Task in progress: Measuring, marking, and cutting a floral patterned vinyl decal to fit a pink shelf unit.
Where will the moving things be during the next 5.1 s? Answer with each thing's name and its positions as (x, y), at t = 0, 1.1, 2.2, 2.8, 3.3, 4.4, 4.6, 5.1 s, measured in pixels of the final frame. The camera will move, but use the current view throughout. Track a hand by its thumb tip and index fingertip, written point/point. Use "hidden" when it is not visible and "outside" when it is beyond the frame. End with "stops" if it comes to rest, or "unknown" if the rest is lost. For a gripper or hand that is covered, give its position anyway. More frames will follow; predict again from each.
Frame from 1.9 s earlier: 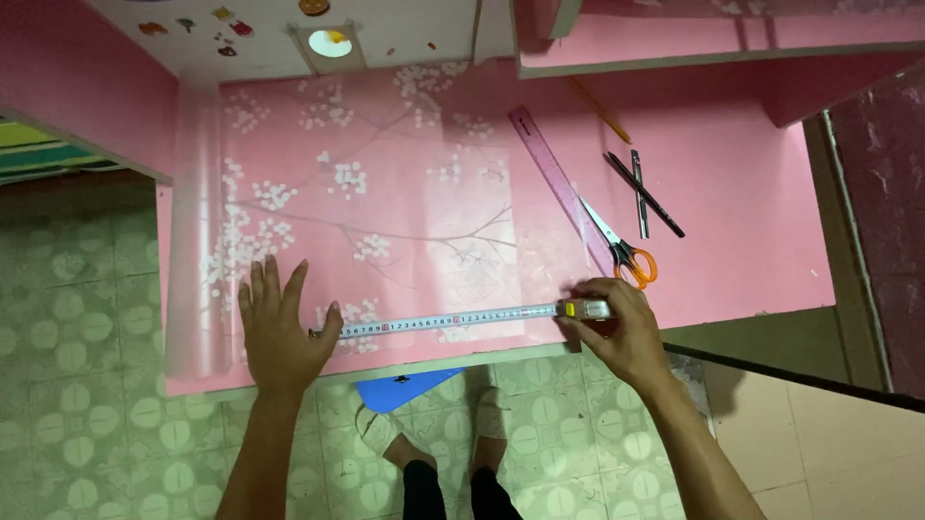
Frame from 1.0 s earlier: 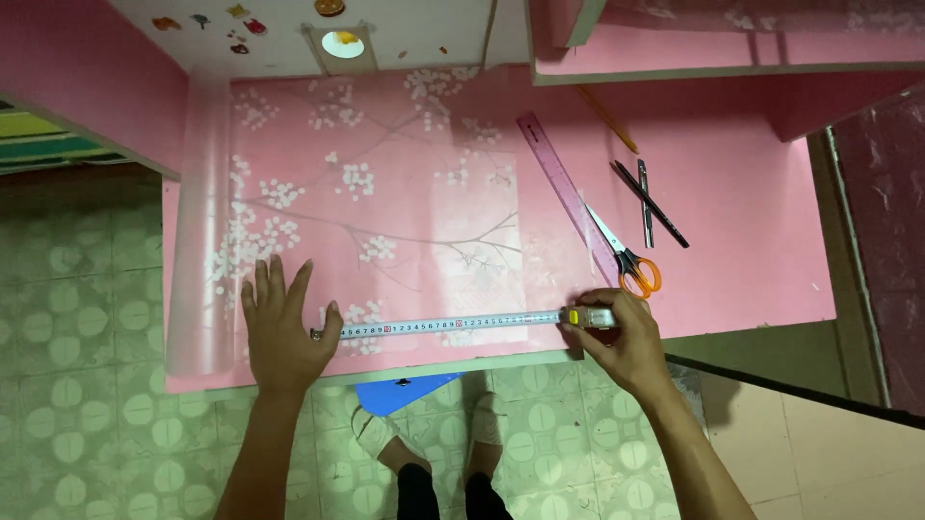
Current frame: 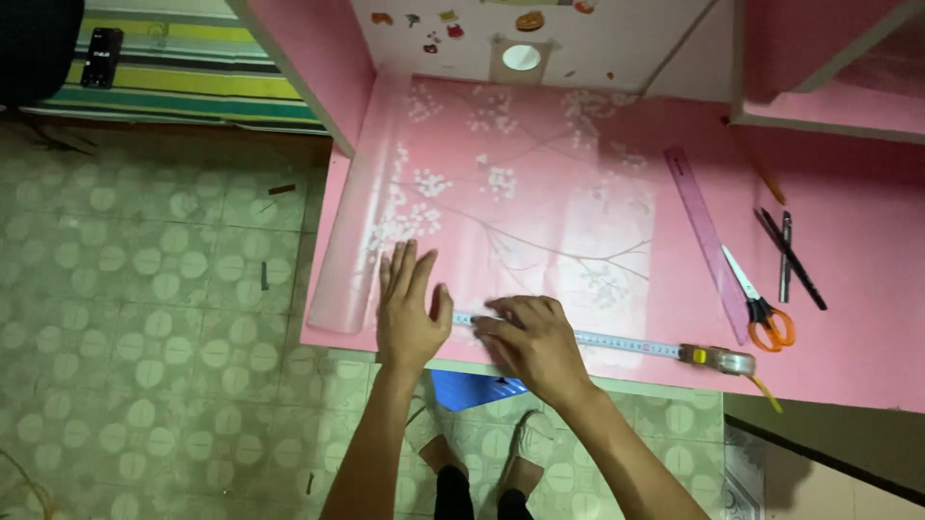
left hand: (442, 285)/(436, 252) (433, 315)/(431, 309) (435, 313)/(433, 305) (435, 319)/(438, 314) stops
right hand: (483, 335)/(476, 328) (478, 328)/(469, 327) (684, 357)/(702, 335) (699, 375)/(702, 345) stops

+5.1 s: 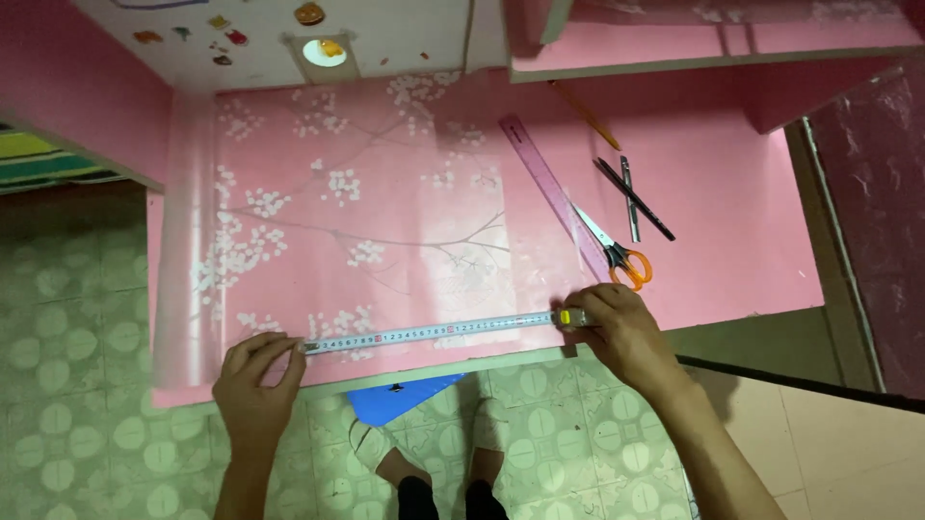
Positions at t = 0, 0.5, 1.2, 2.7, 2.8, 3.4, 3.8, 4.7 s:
tape measure: (571, 316) (568, 317) (580, 316) (534, 337) (534, 338) (539, 335) stops
black pencil: (636, 199) (636, 199) (636, 199) (266, 298) stops
left hand: (299, 349)/(294, 338) (300, 351)/(294, 338) (301, 351)/(293, 351) (288, 356)/(256, 376) (289, 357)/(256, 375) (293, 355)/(260, 376) stops
right hand: (565, 331)/(562, 306) (566, 329)/(562, 309) (646, 229)/(649, 210) (239, 350)/(254, 331) (244, 349)/(257, 331) (242, 352)/(253, 338) stops

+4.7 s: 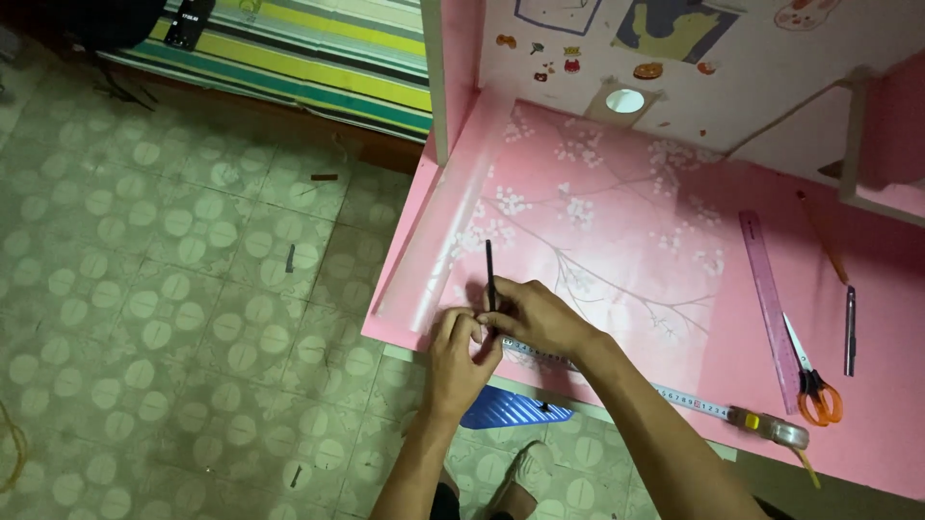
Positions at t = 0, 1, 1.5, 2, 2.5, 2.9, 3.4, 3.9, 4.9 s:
tape measure: (766, 426) (767, 429) (876, 479) (923, 459) stops
black pencil: (490, 282) (838, 417) outside outside (858, 394) (812, 393) (839, 426) (548, 387) (648, 374)
pink plastic ruler: (769, 309) (769, 309) (769, 309) (769, 309) (769, 309) (764, 305) (810, 339) (494, 304) (515, 266)
orange-handled scissors: (809, 378) (809, 378) (809, 378) (809, 378) (829, 366) (851, 369) stops
left hand: (497, 338)/(474, 345) (514, 341)/(484, 343) (494, 335)/(491, 328) (494, 348)/(500, 318) (497, 370)/(498, 339) (502, 359)/(504, 326) (507, 354)/(506, 323) (521, 342)/(485, 283) (511, 340)/(523, 300)
right hand: (480, 323)/(491, 316) (788, 470)/(804, 401) (892, 506)/(922, 469) outside (840, 392)/(858, 382) (793, 398)/(796, 399) (823, 428)/(828, 418) (508, 408)/(516, 395) (627, 319)/(595, 313)

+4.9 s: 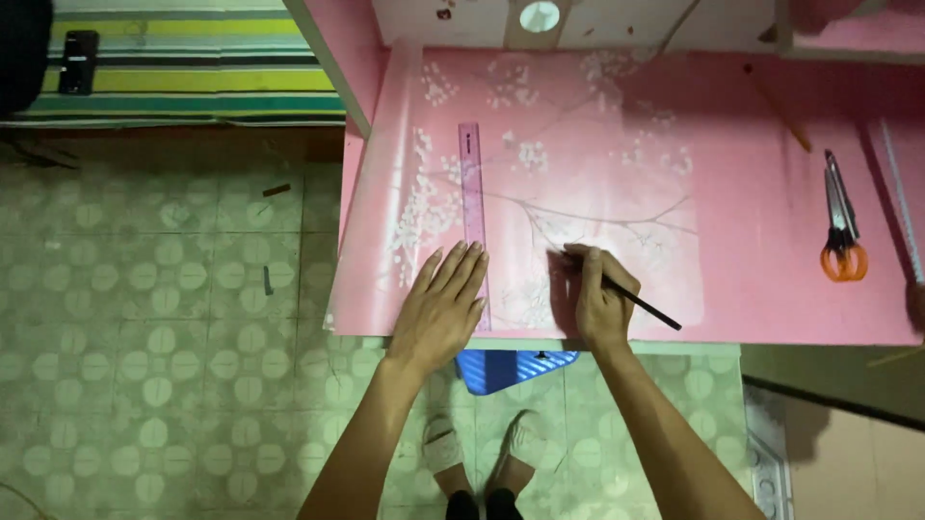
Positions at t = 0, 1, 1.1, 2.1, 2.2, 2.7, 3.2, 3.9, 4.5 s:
black pencil: (630, 296) (555, 297) (555, 297) (551, 292) stops
right hand: (595, 247)/(564, 250) (533, 255)/(552, 241) (533, 255)/(551, 240) (534, 251)/(552, 240) (536, 250)/(554, 236) (537, 250)/(559, 227) stops

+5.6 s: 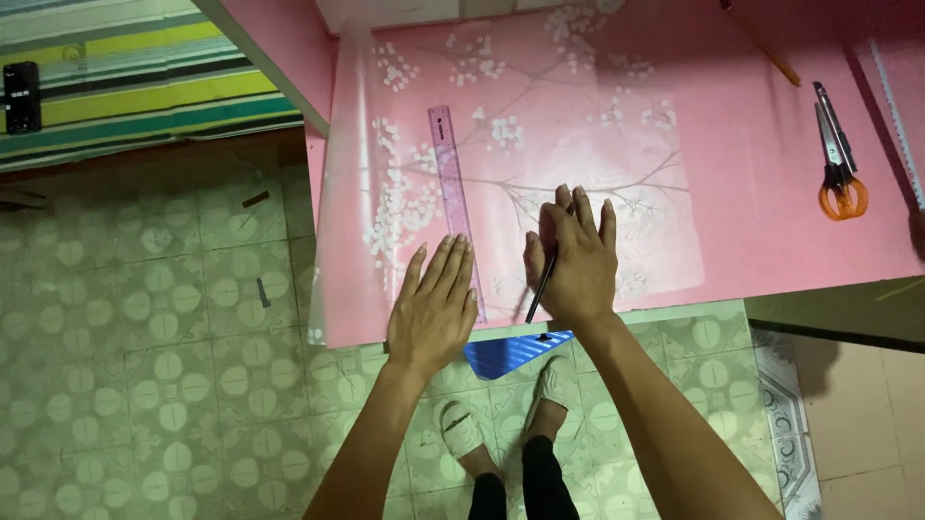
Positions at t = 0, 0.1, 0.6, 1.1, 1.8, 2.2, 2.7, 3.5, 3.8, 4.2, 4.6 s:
black pencil: (546, 272) (546, 272) (546, 272) (546, 273) (604, 286) (562, 322) (550, 320) (548, 337) (559, 323) (552, 322) (529, 251)
right hand: (528, 234)/(546, 207) (529, 234)/(546, 206) (527, 234)/(546, 206) (527, 233)/(546, 206) (582, 241)/(551, 227) (498, 298)/(493, 302) (499, 296)/(490, 304) (491, 326)/(485, 334) (501, 314)/(501, 309) (497, 315)/(497, 315) (480, 252)/(482, 251)

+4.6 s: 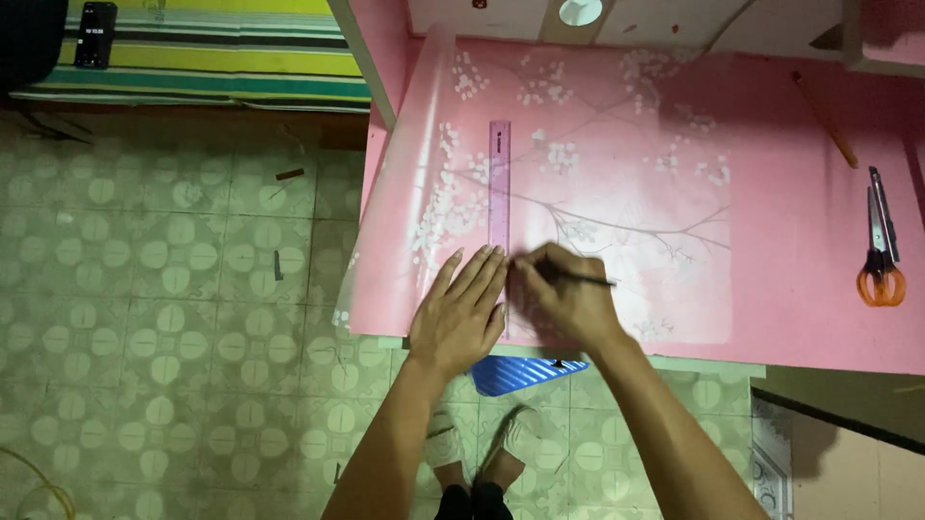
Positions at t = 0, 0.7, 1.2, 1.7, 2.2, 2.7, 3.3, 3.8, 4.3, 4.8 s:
black pencil: (567, 276) (566, 304) (574, 266) (542, 286) (526, 288) (524, 288) (591, 275) (583, 272) (578, 270) (534, 287)
right hand: (518, 267)/(519, 267) (515, 290)/(521, 292) (534, 242)/(544, 227) (513, 258)/(512, 247) (510, 259)/(508, 252) (512, 260)/(507, 251) (572, 233)/(551, 245) (566, 231)/(550, 240) (564, 231)/(551, 240) (513, 260)/(511, 255)

